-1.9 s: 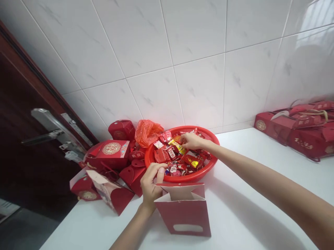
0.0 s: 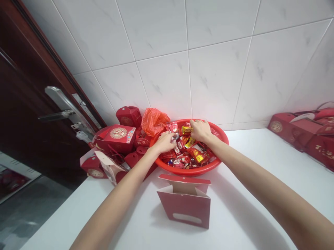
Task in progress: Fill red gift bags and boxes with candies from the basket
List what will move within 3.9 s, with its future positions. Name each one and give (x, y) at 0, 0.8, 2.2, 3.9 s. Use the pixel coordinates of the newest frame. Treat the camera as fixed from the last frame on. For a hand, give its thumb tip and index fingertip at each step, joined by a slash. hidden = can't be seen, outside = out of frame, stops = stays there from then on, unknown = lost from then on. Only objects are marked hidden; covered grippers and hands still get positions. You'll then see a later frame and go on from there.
left hand: (174, 144)/(177, 137) (171, 122)/(171, 127) (181, 128)/(181, 128) (180, 133)/(180, 122)
right hand: (194, 131)/(190, 126) (187, 129)/(185, 122) (183, 128)/(184, 125) (189, 121)/(189, 121)

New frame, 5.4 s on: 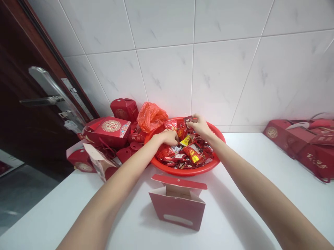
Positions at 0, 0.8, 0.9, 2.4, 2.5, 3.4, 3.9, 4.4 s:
left hand: (174, 144)/(177, 145) (179, 150)/(174, 147) (179, 151)/(173, 147) (178, 127)/(175, 126) (179, 125)/(176, 125) (177, 129)/(178, 121) (183, 139)/(180, 139) (176, 137)/(179, 139)

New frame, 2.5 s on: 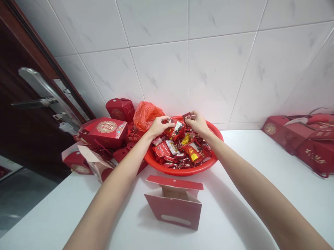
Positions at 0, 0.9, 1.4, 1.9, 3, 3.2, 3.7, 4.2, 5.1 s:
left hand: (176, 125)/(173, 124) (174, 128)/(175, 120) (180, 138)/(178, 138) (173, 136)/(177, 138) (176, 130)/(177, 119) (171, 128)/(177, 119) (180, 137)/(178, 132) (180, 144)/(175, 148) (174, 149)/(175, 147)

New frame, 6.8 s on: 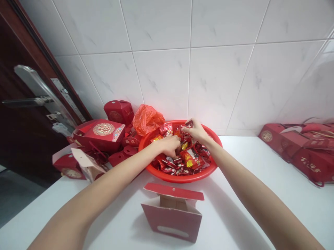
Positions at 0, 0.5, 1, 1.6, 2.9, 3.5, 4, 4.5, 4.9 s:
yellow and white candy packet: hidden hidden hidden hidden hidden (186, 142) (183, 141) (180, 134) (180, 129)
left hand: (176, 158)/(176, 156) (179, 139)/(173, 144) (183, 129)/(178, 134) (183, 129)/(178, 135) (180, 154)/(183, 151) (183, 138)/(182, 142) (181, 133)/(179, 138) (177, 124)/(178, 129) (182, 130)/(183, 124)

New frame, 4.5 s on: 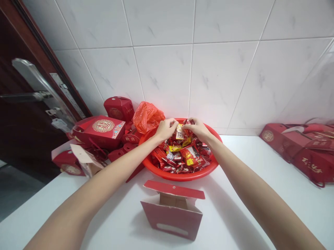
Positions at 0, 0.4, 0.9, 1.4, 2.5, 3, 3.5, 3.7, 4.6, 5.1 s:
handful of red wrapped candies: (189, 125) (190, 124) (189, 124) (188, 121) (191, 120) (191, 120) (191, 120) (190, 120) (194, 118) (191, 119)
yellow and white candy packet: (180, 132) (181, 127) (175, 119) (174, 115) (176, 120) (175, 118) (176, 118) (176, 119) (174, 117) (180, 125)
left hand: (178, 122)/(178, 127) (183, 128)/(184, 122) (177, 118)/(174, 117) (179, 120)/(179, 121) (171, 113)/(171, 120) (178, 122)/(176, 122) (177, 123)/(176, 122) (178, 123)/(178, 120) (175, 115)/(171, 123) (180, 123)/(178, 127)
right hand: (183, 127)/(187, 124) (184, 124)/(183, 120) (178, 123)/(182, 121) (179, 121)/(181, 123) (180, 119)/(183, 122) (180, 118)/(182, 121) (180, 118)/(183, 121) (180, 118)/(182, 121) (186, 115)/(187, 113) (185, 118)/(182, 111)

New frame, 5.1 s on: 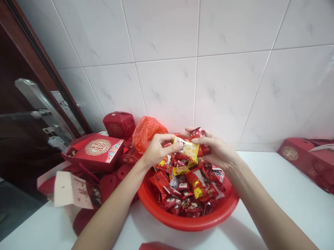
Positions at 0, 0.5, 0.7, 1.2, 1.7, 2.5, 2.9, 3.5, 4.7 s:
red gift bag with oval window: (159, 247) (159, 247) (159, 247) (159, 247) (159, 247) (159, 247) outside outside hidden
handful of red wrapped candies: (199, 140) (198, 143) (197, 143) (195, 146) (200, 143) (231, 166) (255, 203) outside hidden
yellow and white candy packet: (186, 148) (187, 147) (188, 150) (176, 142) (184, 142) (205, 165) (203, 203) outside hidden
left hand: (186, 146)/(184, 148) (187, 148)/(187, 145) (191, 152)/(191, 139) (184, 144)/(180, 135) (191, 148)/(187, 137) outside outside unknown
right hand: (192, 140)/(188, 129) (189, 143)/(184, 135) (188, 141)/(183, 130) (189, 139)/(180, 135) (188, 153)/(182, 135) (214, 182)/(204, 150) unknown

